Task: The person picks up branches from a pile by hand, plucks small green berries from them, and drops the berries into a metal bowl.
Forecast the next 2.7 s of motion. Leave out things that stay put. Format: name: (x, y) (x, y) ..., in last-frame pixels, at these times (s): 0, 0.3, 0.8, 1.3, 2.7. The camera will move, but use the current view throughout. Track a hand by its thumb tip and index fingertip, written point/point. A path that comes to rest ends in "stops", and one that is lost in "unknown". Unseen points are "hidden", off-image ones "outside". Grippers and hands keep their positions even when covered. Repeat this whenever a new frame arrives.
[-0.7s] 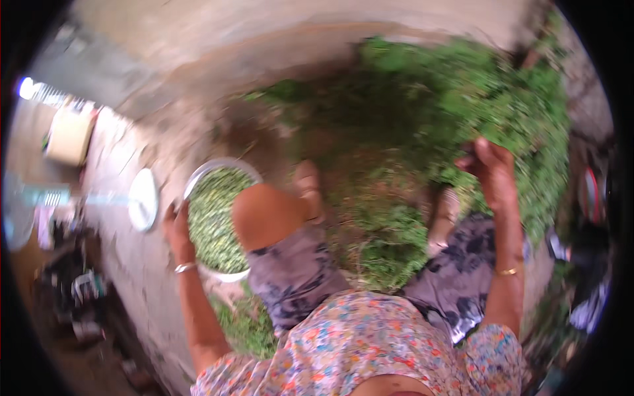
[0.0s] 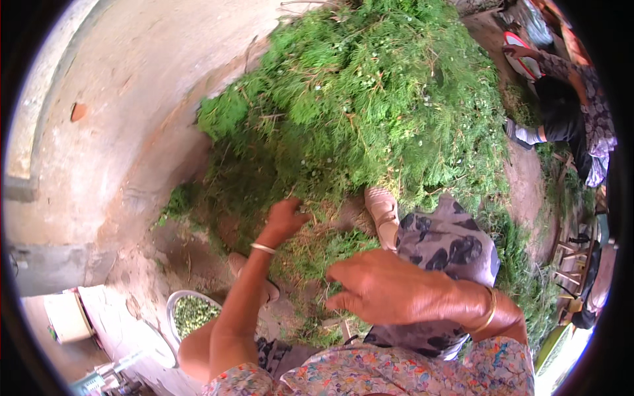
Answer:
green cypress branch with berries: hidden (368, 102) (366, 92) (332, 124) (216, 158)
left hand: (305, 216)/(298, 204) (364, 149)/(344, 118) (354, 122)/(353, 116) (317, 170)/(318, 168) (156, 252)/(138, 240)
right hand: (332, 306)/(347, 288) (342, 306)/(352, 288) (355, 291)/(354, 276) (353, 288)/(348, 274) (283, 200)/(304, 193)

